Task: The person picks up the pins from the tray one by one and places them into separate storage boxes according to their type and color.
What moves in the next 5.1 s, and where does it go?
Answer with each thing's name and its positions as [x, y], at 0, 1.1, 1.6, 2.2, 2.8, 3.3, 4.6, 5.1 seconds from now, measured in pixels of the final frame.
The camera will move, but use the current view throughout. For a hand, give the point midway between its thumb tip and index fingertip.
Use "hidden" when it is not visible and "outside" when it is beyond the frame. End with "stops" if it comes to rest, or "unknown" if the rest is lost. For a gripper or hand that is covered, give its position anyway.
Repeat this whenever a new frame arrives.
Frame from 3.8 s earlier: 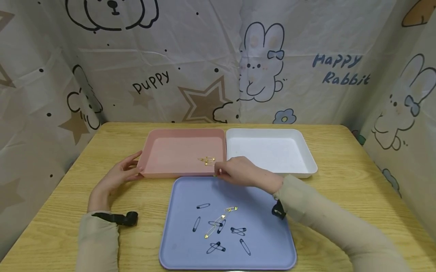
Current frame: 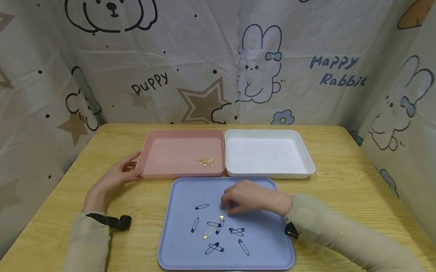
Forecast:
gold safety pin: [228, 209] [223, 196] [215, 175] [213, 165] [210, 163] [209, 163] hidden hidden
right hand: [225, 210] [225, 192] [219, 173] [216, 162] [212, 160] [212, 160] [223, 172] [229, 191]

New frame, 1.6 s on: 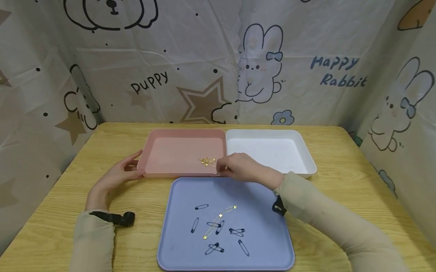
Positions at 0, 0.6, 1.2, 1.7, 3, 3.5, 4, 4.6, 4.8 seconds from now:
gold safety pin: [215, 175] [214, 165] [210, 163] [209, 163] hidden hidden hidden hidden hidden
right hand: [219, 173] [216, 162] [213, 160] [212, 160] [223, 172] [229, 191] [231, 205] stops

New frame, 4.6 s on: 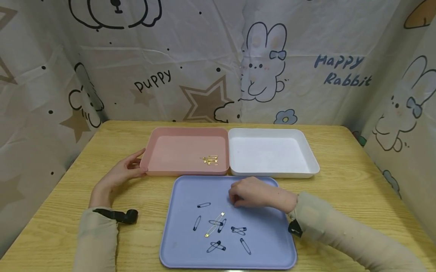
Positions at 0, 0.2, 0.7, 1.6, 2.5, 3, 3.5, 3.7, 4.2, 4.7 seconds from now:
gold safety pin: [232, 205] hidden hidden [212, 163] [211, 160] [212, 160] hidden hidden hidden hidden
right hand: [233, 203] [233, 201] [228, 195] [214, 166] [213, 159] [214, 159] [217, 167] [219, 174] [222, 199] [220, 210]

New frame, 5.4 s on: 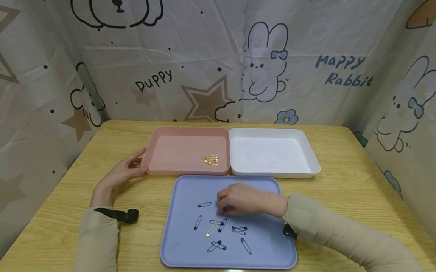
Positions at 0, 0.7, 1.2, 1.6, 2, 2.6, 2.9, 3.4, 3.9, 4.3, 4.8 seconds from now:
gold safety pin: [220, 216] [217, 199] [215, 172] [215, 162] [214, 161] [214, 160] hidden hidden hidden hidden hidden
right hand: [220, 213] [220, 195] [218, 171] [218, 159] [217, 157] [217, 157] [216, 162] [213, 191] [214, 219] [214, 227] [214, 227]

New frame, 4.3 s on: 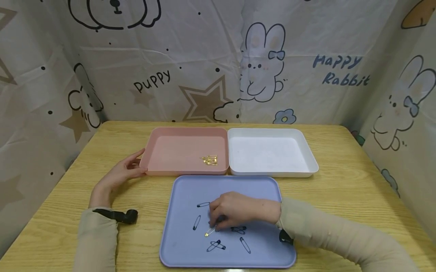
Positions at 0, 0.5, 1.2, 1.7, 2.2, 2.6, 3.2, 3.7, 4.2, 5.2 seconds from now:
gold safety pin: [211, 231] [210, 233] [208, 222] [206, 188] [208, 166] [210, 162] [211, 161] hidden hidden hidden
left hand: [147, 159] [147, 159] [147, 158] [147, 158] [147, 158] [148, 159] [147, 158] [148, 159] [147, 159] [158, 163]
right hand: [213, 227] [213, 226] [211, 215] [208, 185] [210, 166] [212, 159] [213, 156] [223, 152] [245, 153] [297, 159]

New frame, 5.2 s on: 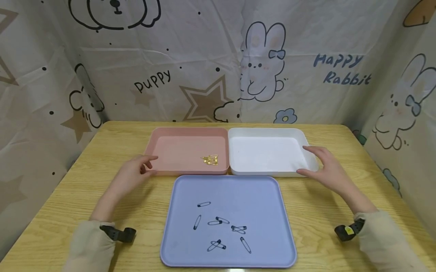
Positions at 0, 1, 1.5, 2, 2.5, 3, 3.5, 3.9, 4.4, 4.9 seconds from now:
black safety pin: [204, 204] [204, 204] [204, 204] [204, 204] [205, 205] [203, 206] [225, 186] [235, 170] [244, 160] [245, 159]
left hand: [158, 163] [197, 193] [203, 200] [203, 202] [203, 203] [200, 200] [222, 182] [230, 168] [239, 159] [241, 157]
right hand: [297, 158] [309, 161] stops

